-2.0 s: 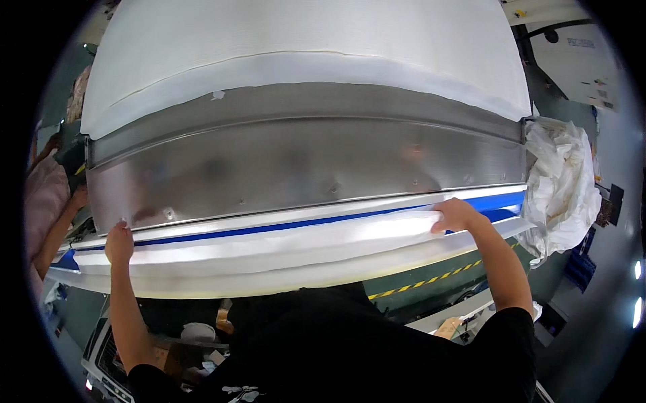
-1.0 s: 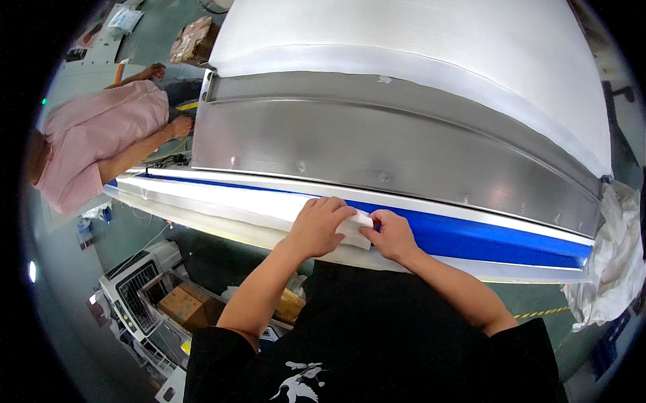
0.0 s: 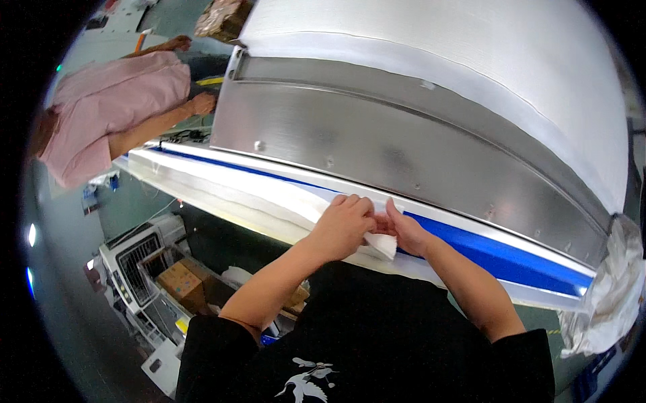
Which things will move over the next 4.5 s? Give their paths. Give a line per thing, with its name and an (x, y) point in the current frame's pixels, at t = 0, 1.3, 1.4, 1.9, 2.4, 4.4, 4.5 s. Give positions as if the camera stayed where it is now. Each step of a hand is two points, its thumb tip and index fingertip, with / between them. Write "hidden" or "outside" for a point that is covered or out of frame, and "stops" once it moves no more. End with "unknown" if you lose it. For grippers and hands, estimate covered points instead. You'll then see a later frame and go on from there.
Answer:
long bundle of folded white tissue: (242, 188) (145, 153) (145, 153) hidden hidden hidden hidden
left hand: (362, 237)/(368, 230) (303, 95)/(293, 81) (304, 96)/(296, 82) (303, 96)/(295, 83) (303, 95)/(294, 83) (265, 66)/(260, 51) (264, 67)/(260, 51)
right hand: (388, 199)/(361, 220) (337, 98)/(343, 97) (335, 102)/(341, 102) (344, 130)/(349, 130) (323, 66)/(328, 65) (279, 28)/(286, 29) (279, 30)/(286, 32)

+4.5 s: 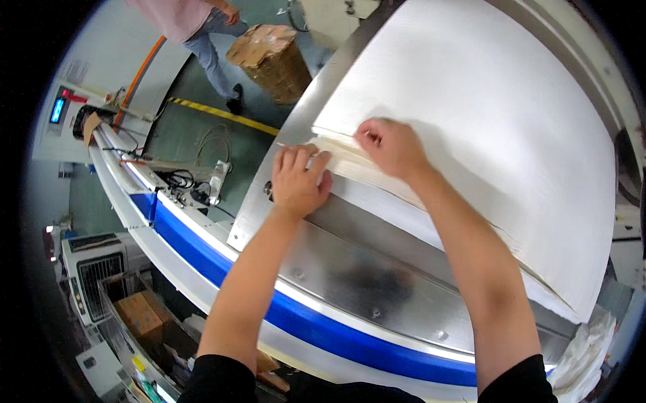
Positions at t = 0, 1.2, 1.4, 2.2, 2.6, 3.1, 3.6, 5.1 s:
long bundle of folded white tissue: (416, 199) (486, 276) (479, 275) (422, 340) (394, 360) (384, 360) (381, 348) (206, 275)
left hand: (321, 173)/(325, 153) (261, 125)/(256, 122) (262, 126)/(259, 124) (201, 246)/(211, 239) (211, 290)/(211, 284) (211, 247)/(209, 234) (279, 261)/(274, 250) (355, 222)/(349, 201)
right hand: (360, 139)/(362, 140) (576, 319)/(576, 317) (575, 325)/(576, 322) (561, 374)/(562, 368) (539, 388)/(539, 389) (530, 393)/(532, 390) (506, 385)/(509, 374) (355, 127)/(361, 126)

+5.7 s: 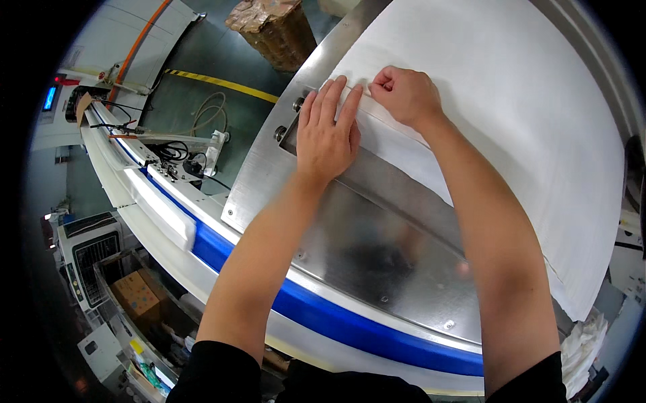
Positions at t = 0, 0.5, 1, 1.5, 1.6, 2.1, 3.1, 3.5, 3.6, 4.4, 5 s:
long bundle of folded white tissue: (429, 166) (442, 206) (507, 245) (518, 269) (518, 270) (522, 268) (414, 350) (392, 340) (399, 341) (378, 328) (308, 310)
left hand: (351, 121)/(360, 89) (331, 143)/(339, 125) (307, 117)/(321, 104) (275, 83)/(268, 88) (271, 84)/(267, 91) (266, 88)/(280, 81) (207, 271)/(206, 261) (195, 232)/(190, 226) (203, 228)/(201, 217) (312, 265)/(308, 251) (423, 365)/(437, 353)
right hand: (373, 87)/(381, 86) (401, 135)/(406, 140) (565, 279)/(556, 285) (572, 316)/(572, 316) (572, 319)/(572, 315) (581, 334)/(583, 325) (528, 383)/(528, 383) (523, 384)/(523, 384) (519, 385)/(520, 383) (490, 371)/(497, 359) (430, 368)/(436, 361)

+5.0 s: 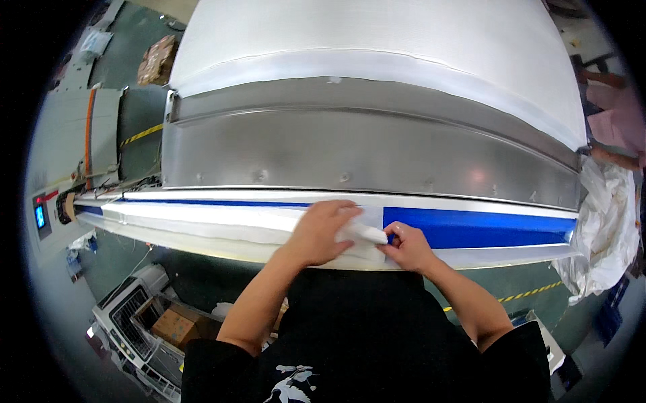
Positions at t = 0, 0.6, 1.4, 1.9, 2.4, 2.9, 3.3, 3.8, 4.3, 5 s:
long bundle of folded white tissue: (227, 222) (174, 223) (129, 215) (129, 215) hidden hidden hidden hidden hidden hidden
long bundle of folded white tissue: hidden hidden hidden hidden (239, 72) (239, 72) (242, 75) (308, 71) (418, 89) (423, 96)
left hand: (349, 236)/(354, 215) (308, 250)/(317, 235) (222, 122)/(215, 111) (229, 117)/(222, 108) (198, 96)/(188, 84) (194, 86)/(187, 73) (192, 93)/(187, 83) (182, 111)/(183, 92) (175, 102)/(180, 94) (166, 102)/(171, 98)
right hand: (382, 247)/(387, 237) (305, 202)/(292, 228) (251, 96)/(258, 97) (200, 61)/(206, 59) (202, 59)/(207, 56) (203, 58)/(210, 55) (204, 58)/(207, 59) (311, 62)/(323, 63) (538, 108)/(540, 123) (583, 158)/(581, 152)

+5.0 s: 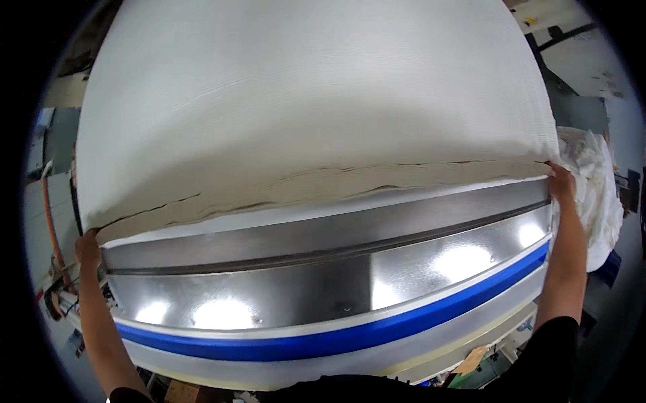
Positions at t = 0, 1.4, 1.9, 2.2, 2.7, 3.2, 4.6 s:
long bundle of folded white tissue: (328, 191) (289, 342) (323, 334) (314, 335) (258, 335) stops
left hand: (94, 236)/(97, 228) (139, 339)/(137, 337) (146, 319)/(141, 308) (167, 313)/(163, 304) (167, 313)/(163, 305) (148, 278)/(137, 269) (106, 231)/(94, 221)
right hand: (555, 175)/(551, 165) (543, 271)/(543, 273) (512, 300)/(514, 288) (480, 311)/(479, 292) (445, 310)/(449, 299) (328, 292)/(334, 284) (100, 199)/(104, 191)

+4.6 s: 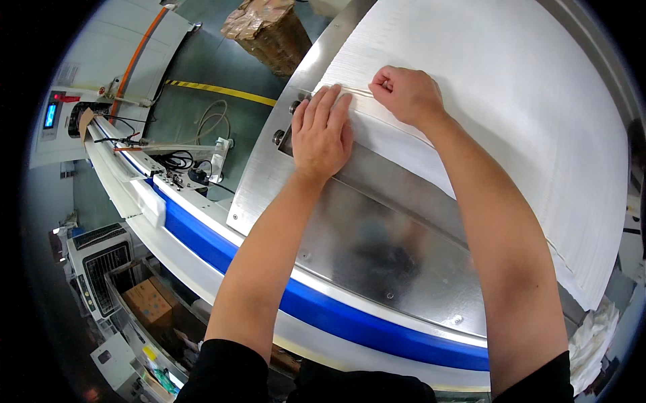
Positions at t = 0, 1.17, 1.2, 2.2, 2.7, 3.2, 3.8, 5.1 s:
long bundle of folded white tissue: (432, 166) (526, 243) (527, 244) (541, 264) (474, 348) (443, 356) (440, 355) (339, 339)
left hand: (346, 120)/(348, 95) (308, 117)/(322, 105) (301, 114)/(312, 105) (263, 95)/(268, 88) (186, 231)/(196, 221) (215, 274)/(215, 266) (243, 236)/(243, 222) (394, 343)/(399, 337)
right hand: (375, 87)/(381, 86) (576, 273)/(570, 277) (578, 275)/(572, 280) (593, 324)/(594, 316) (564, 365)/(565, 358) (541, 376)/(541, 378) (525, 379)/(528, 371) (481, 365)/(482, 362)

